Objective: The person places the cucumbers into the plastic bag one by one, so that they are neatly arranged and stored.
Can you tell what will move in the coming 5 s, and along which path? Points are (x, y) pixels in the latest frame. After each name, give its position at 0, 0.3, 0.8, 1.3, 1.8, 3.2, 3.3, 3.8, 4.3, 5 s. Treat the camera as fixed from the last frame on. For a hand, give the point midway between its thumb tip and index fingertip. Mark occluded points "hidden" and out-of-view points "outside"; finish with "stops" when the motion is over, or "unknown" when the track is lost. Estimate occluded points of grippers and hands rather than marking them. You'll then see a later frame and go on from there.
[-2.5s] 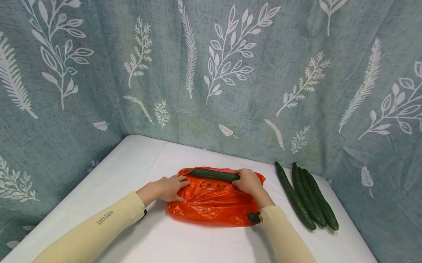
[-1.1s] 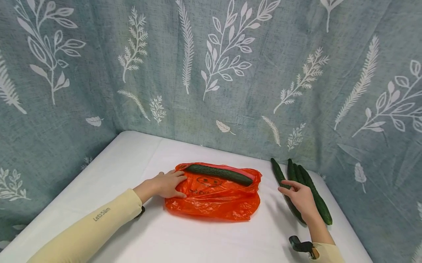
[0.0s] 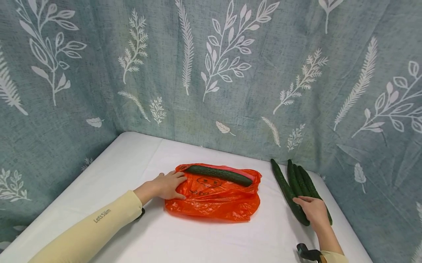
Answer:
long green cucumber: (288, 194) (288, 193) (282, 192) (281, 192) (280, 191) (281, 186) (279, 184) (270, 179) (259, 178) (239, 180)
right hand: (298, 195) (297, 196) (291, 198) (289, 200) (289, 201) (291, 193) (290, 192) (283, 188) (275, 187) (262, 188)

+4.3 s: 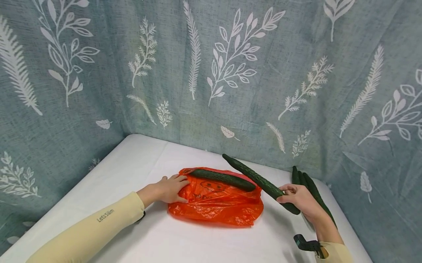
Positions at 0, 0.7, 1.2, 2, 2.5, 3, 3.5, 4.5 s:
long green cucumber: (262, 183) (243, 184) (232, 185) (223, 182) (221, 182) stops
right hand: (279, 192) (265, 193) (260, 191) (243, 186) (240, 185) (239, 185) (242, 188) (253, 193)

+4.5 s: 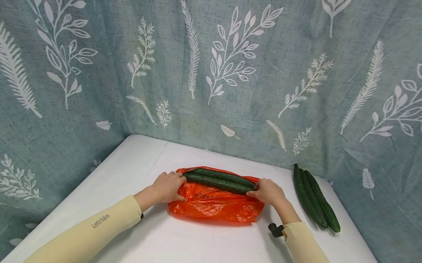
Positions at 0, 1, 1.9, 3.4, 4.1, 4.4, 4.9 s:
right hand: (254, 192) (260, 199) (262, 203) (293, 192) (306, 195) (309, 199) (310, 204)

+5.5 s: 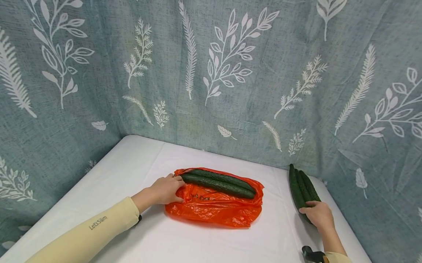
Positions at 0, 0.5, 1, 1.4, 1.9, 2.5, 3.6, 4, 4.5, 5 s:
curved green cucumber: (299, 198) (298, 198) (293, 197) (293, 198) (294, 199) (294, 198) (286, 192) (282, 191) (270, 189) (254, 190)
right hand: (305, 204) (304, 206) (301, 204) (301, 205) (300, 205) (301, 204) (293, 195) (290, 193) (282, 193) (273, 195)

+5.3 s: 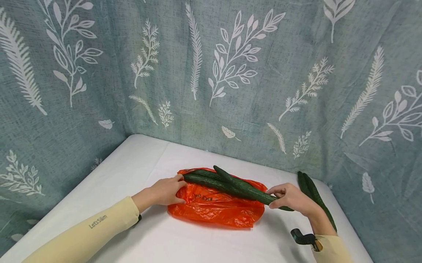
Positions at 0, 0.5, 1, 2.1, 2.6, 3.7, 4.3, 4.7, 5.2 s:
curved green cucumber: (250, 191) (235, 193) (225, 195) (218, 194) stops
right hand: (270, 197) (258, 198) (247, 198) (235, 195) (246, 195) (259, 203) (263, 199) (267, 195) (278, 194)

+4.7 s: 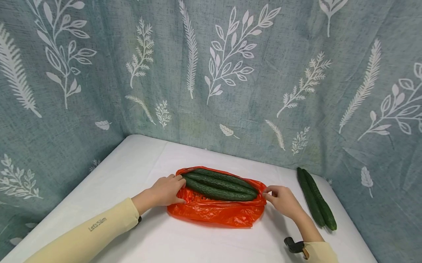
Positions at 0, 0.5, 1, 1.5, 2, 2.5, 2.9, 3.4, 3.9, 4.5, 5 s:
slender green cucumber: (310, 199) (310, 199) (310, 199) (310, 199) (310, 199) (310, 199) (306, 197) (304, 197) (297, 196) stops
right hand: (266, 192) (277, 191) (291, 191) (302, 191) (311, 192) (315, 196) (316, 200) (315, 202) (309, 199) (308, 203) (307, 204)

